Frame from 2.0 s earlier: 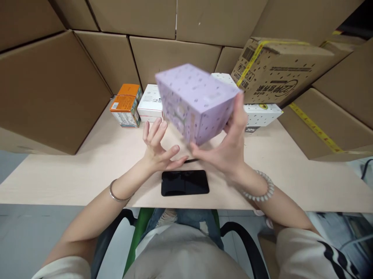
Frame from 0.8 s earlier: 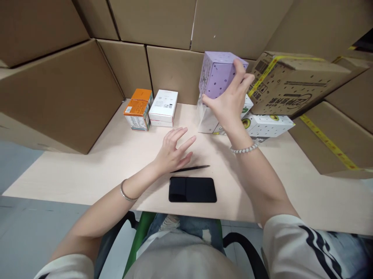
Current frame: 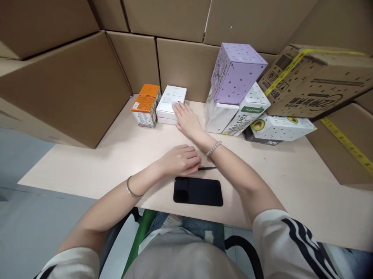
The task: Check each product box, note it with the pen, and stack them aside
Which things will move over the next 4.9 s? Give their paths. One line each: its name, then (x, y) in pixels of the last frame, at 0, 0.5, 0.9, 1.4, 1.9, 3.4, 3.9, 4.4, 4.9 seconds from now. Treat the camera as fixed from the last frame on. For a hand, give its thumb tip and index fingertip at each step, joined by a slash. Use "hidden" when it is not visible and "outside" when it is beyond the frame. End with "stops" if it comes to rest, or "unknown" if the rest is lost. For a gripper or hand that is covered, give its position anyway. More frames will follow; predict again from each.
white power bank box: (171, 102) (205, 128) (223, 159) (229, 149) (212, 147) (221, 160) (220, 159) (207, 145) (206, 145)
black pen: (204, 168) (204, 168) (204, 168) (204, 168) (204, 168) (269, 209) (267, 208) (212, 174) (201, 168)
left hand: (201, 163)/(196, 164) (196, 149)/(182, 125) (197, 156)/(208, 141) (194, 150)/(192, 128) (196, 151)/(191, 139) (208, 170)/(220, 157) (209, 172)/(223, 162) (199, 155)/(202, 146) (198, 155)/(201, 149)
right hand: (179, 124)/(171, 107) (214, 140)/(216, 124) (221, 164)/(237, 147) (235, 152)/(248, 139) (231, 149)/(244, 137) (225, 177)/(231, 180) (222, 173)/(221, 182) (223, 164)/(219, 167) (215, 173)/(214, 170)

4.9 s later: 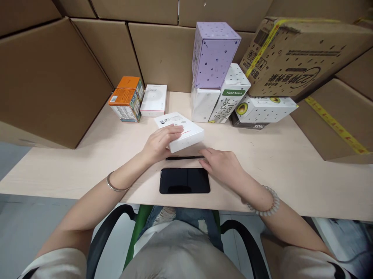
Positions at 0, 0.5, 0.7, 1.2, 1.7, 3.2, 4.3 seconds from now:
white power bank box: (180, 131) (180, 130) (180, 130) (178, 130) (177, 130) (168, 113) (215, 130)
black smartphone: (185, 181) (184, 181) (184, 181) (209, 149) (205, 148) (187, 181) (188, 180)
left hand: (181, 145)/(182, 138) (181, 145)/(181, 138) (181, 145)/(182, 137) (178, 143)/(181, 138) (177, 143)/(181, 139) (169, 128)/(159, 114) (163, 124)/(154, 107)
right hand: (201, 162)/(201, 159) (196, 190)/(189, 174) (200, 188)/(188, 173) (203, 167)/(221, 136) (201, 165)/(219, 135) (184, 178)/(182, 153) (215, 141)/(208, 132)

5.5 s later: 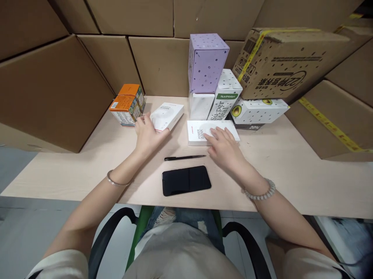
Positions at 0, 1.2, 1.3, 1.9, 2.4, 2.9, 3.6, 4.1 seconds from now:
white power bank box: (165, 118) (184, 137) (184, 135) (189, 135) (182, 148) (175, 141) (176, 144) (174, 150)
black pen: (185, 157) (185, 157) (185, 157) (185, 157) (185, 157) (202, 165) (239, 181) (234, 179)
left hand: (165, 132)/(152, 115) (163, 134)/(158, 121) (164, 136)/(155, 118) (169, 139)/(155, 113) (180, 153)/(186, 146) (174, 146)/(178, 139) (179, 150)/(186, 146) (183, 161)/(195, 153)
right hand: (212, 145)/(204, 135) (210, 140)/(208, 132) (206, 144)/(207, 134) (211, 142)/(224, 127) (199, 150)/(199, 132) unknown

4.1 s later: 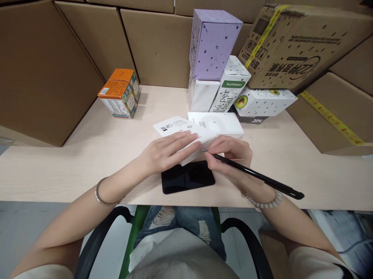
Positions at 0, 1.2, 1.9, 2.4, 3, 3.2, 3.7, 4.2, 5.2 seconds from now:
white power bank box: (182, 137) (170, 120) (169, 119) (169, 120) (169, 120) (169, 120) (171, 118) (146, 94) (206, 124)
black pen: (253, 174) (178, 154) (174, 150) stops
black smartphone: (188, 177) (188, 177) (190, 157) (211, 138) (208, 138) (209, 135) (207, 136) (182, 171) (184, 178)
left hand: (186, 155)/(200, 144) (172, 130)/(180, 117) (173, 131)/(178, 118) (176, 135)/(181, 121) (178, 136)/(182, 121) (180, 141)/(182, 121) (172, 131)/(170, 116) (132, 99)/(119, 94) (181, 128)/(180, 128)
right hand: (205, 155)/(211, 161) (194, 158)/(191, 153) (191, 170)/(194, 148) (200, 158)/(225, 128) (198, 158)/(221, 128) (198, 155)/(224, 127) (197, 155)/(220, 127) (188, 182)/(183, 161) (202, 146)/(195, 128)

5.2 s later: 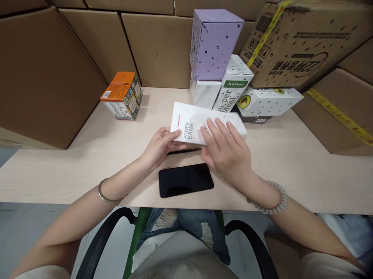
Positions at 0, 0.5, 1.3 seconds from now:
white power bank box: (208, 126) (218, 128) (217, 122)
left hand: (183, 129)/(182, 130) (189, 141)/(190, 138) (134, 112)/(100, 97)

